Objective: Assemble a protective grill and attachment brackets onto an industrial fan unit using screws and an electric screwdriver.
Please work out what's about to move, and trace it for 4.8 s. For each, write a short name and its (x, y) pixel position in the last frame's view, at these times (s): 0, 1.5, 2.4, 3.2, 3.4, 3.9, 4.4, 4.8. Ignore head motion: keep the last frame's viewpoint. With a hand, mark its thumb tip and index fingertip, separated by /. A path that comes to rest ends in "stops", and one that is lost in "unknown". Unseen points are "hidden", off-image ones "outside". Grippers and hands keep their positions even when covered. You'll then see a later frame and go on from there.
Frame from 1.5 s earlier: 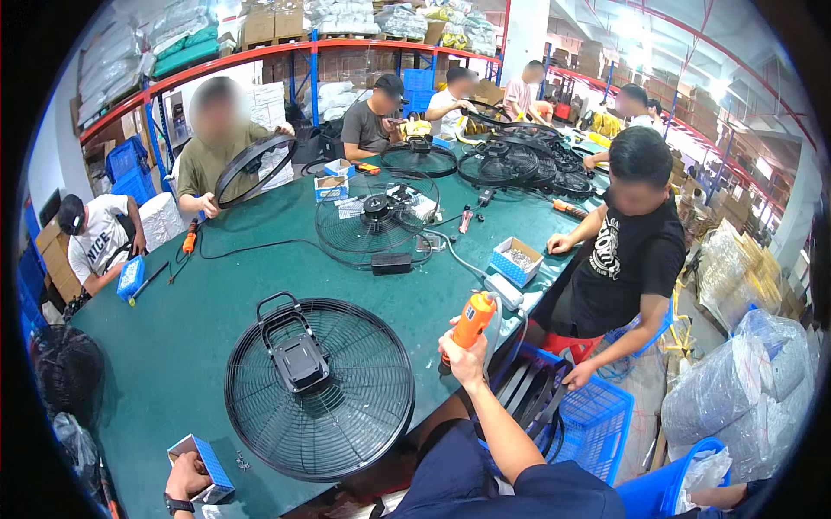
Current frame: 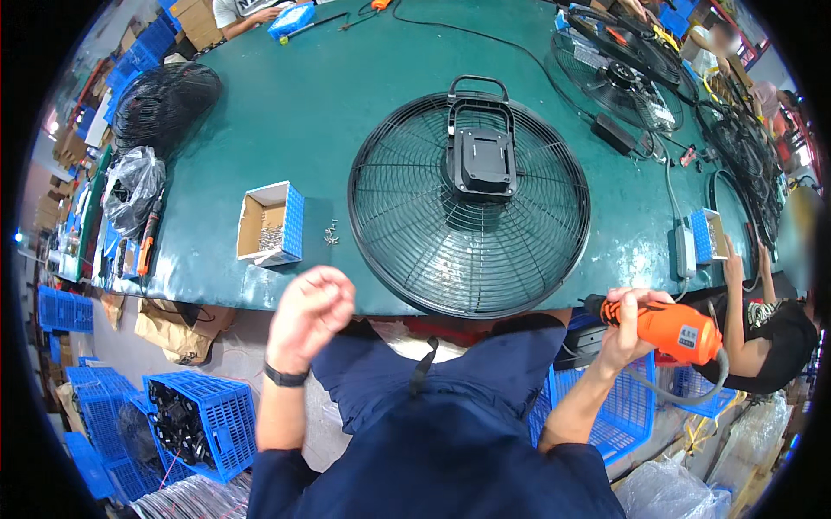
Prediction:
orange electric screwdriver: (660, 326) (605, 216) (607, 221) (598, 221) (600, 222) (627, 242) (653, 276) (611, 352)
left hand: (331, 287)/(339, 280) (363, 250)/(351, 231) (359, 253)/(350, 232) (343, 249)/(336, 232) (344, 247)/(336, 228) (312, 282)/(318, 266) (417, 330)/(434, 329) (430, 337)/(441, 336)
right hand: (629, 297)/(655, 288) (592, 215)/(597, 215) (595, 227)/(599, 222) (586, 224)/(589, 223) (586, 225)/(590, 223) (602, 244)/(614, 227) (619, 279)/(636, 238) (578, 350)/(610, 316)

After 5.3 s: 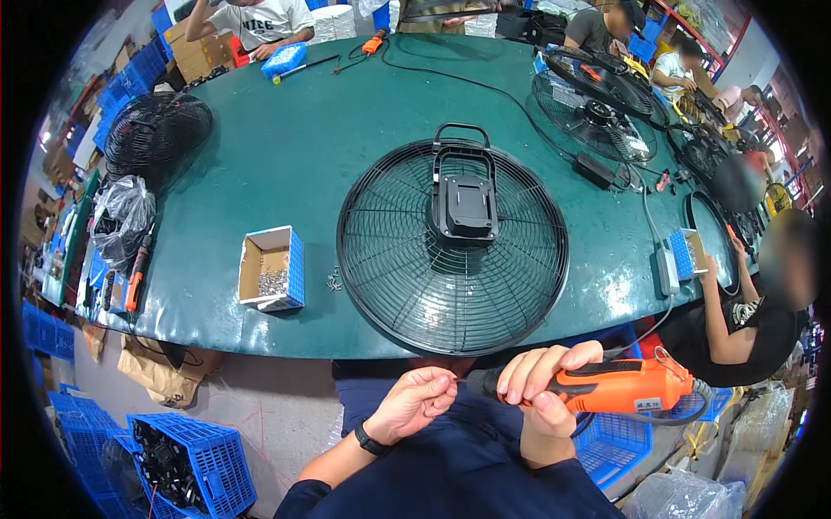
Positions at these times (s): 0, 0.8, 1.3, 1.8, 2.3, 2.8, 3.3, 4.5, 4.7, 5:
orange electric screwdriver: (595, 385) (577, 400) (567, 392) (550, 361) (516, 363) (577, 302) (593, 265) (603, 296) (602, 296) (598, 290)
handful of small silver screws: hidden hidden (460, 390) (455, 386) (421, 370) (388, 354) (358, 338) hidden hidden hidden
small silver screw: (458, 379) (454, 380) (453, 366) (453, 352) (411, 320) (372, 288) stops
left hand: (440, 378)/(453, 378) (445, 372)/(458, 384) (457, 366)/(474, 372) (453, 358)/(466, 371) (424, 360)/(433, 366) (385, 346)/(386, 328) (378, 322)/(351, 299) (384, 299)/(351, 279) (363, 305)/(352, 286) (378, 317)/(371, 297)
right hand: (539, 397)/(573, 360) (531, 411)/(570, 371) (526, 399)/(571, 358) (494, 363)/(529, 329) (453, 367)/(477, 343) (548, 305)/(563, 269) (583, 264)/(578, 250) (600, 300)/(592, 281) (598, 300)/(593, 280) (594, 303)/(586, 280)

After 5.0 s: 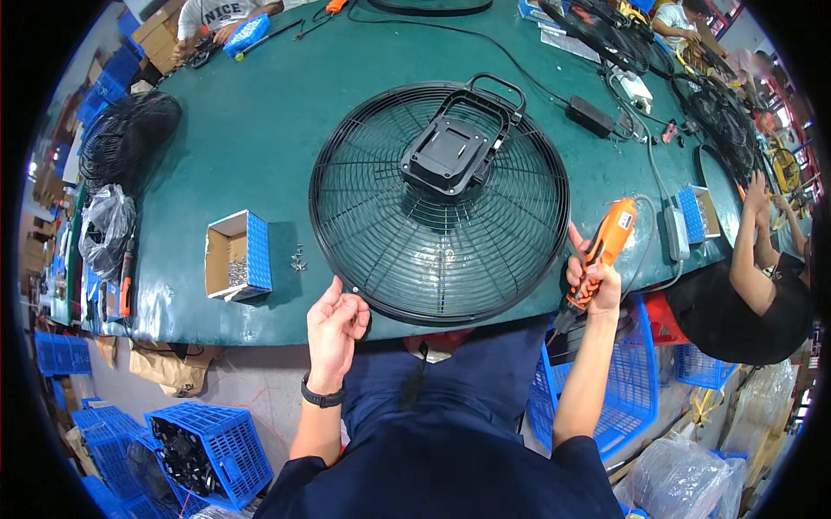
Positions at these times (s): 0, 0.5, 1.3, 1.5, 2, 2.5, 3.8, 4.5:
orange electric screwdriver: (599, 257) (621, 291) (578, 418) (572, 418) (554, 411) (557, 409) (531, 340) (605, 237)
small silver screw: hidden hidden (446, 343) (442, 341) (440, 341) (446, 334) (339, 275) (339, 275)
left hand: (349, 298)/(345, 273) (345, 312)/(354, 307) (435, 329)/(448, 341) (433, 330)/(444, 344) (435, 328)/(447, 344) (439, 331)/(455, 333) (450, 326)/(463, 336) (335, 295)/(349, 287)
right hand: (595, 272)/(585, 245) (613, 300)/(615, 262) (530, 423)/(579, 389) (521, 424)/(572, 389) (503, 414)/(548, 381) (502, 407)/(552, 380) (450, 336)/(482, 304) (599, 226)/(593, 210)

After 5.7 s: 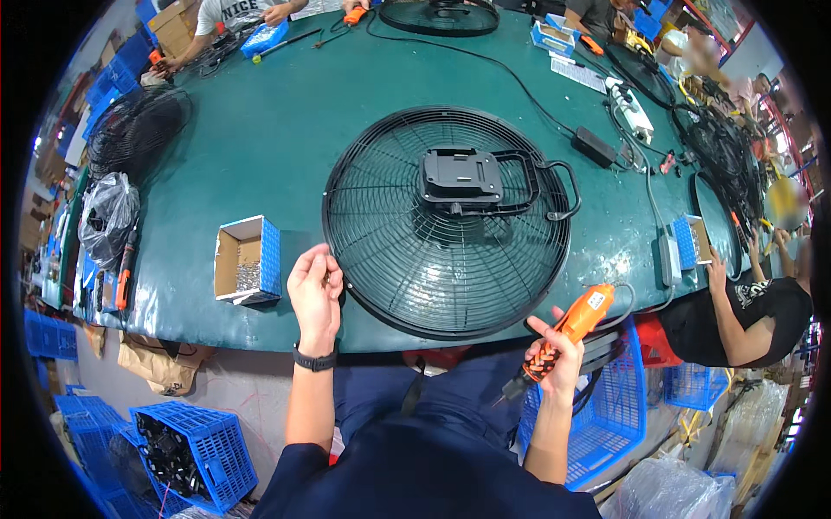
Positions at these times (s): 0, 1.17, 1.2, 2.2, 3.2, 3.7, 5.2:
orange electric screwdriver: (564, 337) (579, 406) (578, 405) (552, 416) (552, 367) (597, 238) (559, 289)
handful of small silver screws: (326, 280) (444, 380) (443, 380) (459, 369) (446, 372) (420, 375) hidden
small silver screw: hidden (459, 365) (459, 364) (462, 338) (343, 296) stops
left hand: (318, 253)/(324, 244) (450, 357)/(462, 367) (450, 357)/(462, 367) (463, 343)/(477, 348) (451, 352)/(466, 354) (417, 358)/(434, 344) (381, 334)/(394, 347)
right hand: (552, 335)/(554, 312) (538, 406)/(582, 373) (539, 405)/(583, 371) (503, 394)/(550, 375) (482, 348)/(521, 324) (599, 217)/(593, 201) (534, 299)/(530, 276)

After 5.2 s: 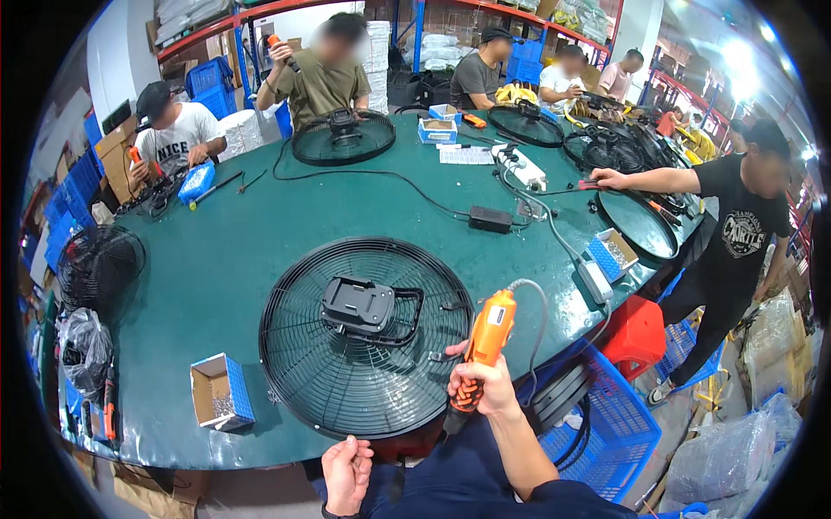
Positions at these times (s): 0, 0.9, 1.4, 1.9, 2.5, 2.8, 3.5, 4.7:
orange electric screwdriver: (482, 353) (487, 374) (515, 439) (492, 454) (483, 455) (476, 463) (474, 455) (449, 397)
handful of small silver screws: hidden hidden hidden (404, 462) (403, 458) (404, 460) (413, 447) (408, 453)
small silver screw: hidden hidden hidden (398, 442) (394, 440) (397, 441) (399, 427) (311, 410)
left hand: (347, 438)/(363, 445) (364, 451)/(369, 447) (393, 440)/(408, 437) (396, 443)/(415, 446) (398, 439)/(414, 440) (402, 438)/(417, 443) (407, 429)/(424, 426) (401, 436)/(418, 432)
right hand: (461, 369)/(454, 352) (461, 392)/(466, 368) (481, 450)/(505, 414) (456, 471)/(475, 433) (455, 473)/(475, 435) (445, 478)/(460, 445) (440, 458)/(459, 430) (408, 417)/(424, 380)

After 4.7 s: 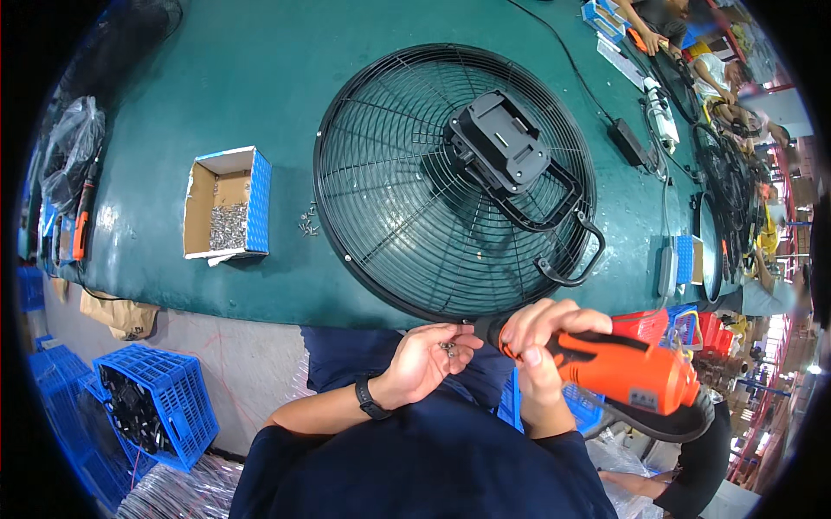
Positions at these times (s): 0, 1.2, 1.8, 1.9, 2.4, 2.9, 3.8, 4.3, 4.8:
orange electric screwdriver: (595, 361) (545, 321) (613, 396) (613, 412) (604, 430) (606, 426) (595, 405) (594, 400) (600, 368)
handful of small silver screws: (449, 349) hidden hidden hidden (447, 366) (456, 362) (472, 354) (467, 359) (447, 361)
small silver screw: hidden hidden hidden (411, 340) (462, 345) (470, 353) (481, 321) (484, 323) (480, 317)
left hand: (450, 327)/(470, 329) (344, 289)/(343, 253) (430, 345)/(440, 340) (431, 339)/(444, 333) (457, 342)/(471, 352) (460, 350)/(476, 351) (477, 320)/(480, 340) (476, 341)/(489, 334) (452, 343)/(474, 334)
right hand: (524, 350)/(574, 321) (517, 346)/(516, 308) (602, 406)/(621, 372) (602, 420)/(626, 386) (574, 432)/(620, 398) (581, 428)/(624, 392) (553, 383)/(606, 364) (527, 378)/(575, 357) (527, 348)/(574, 312)

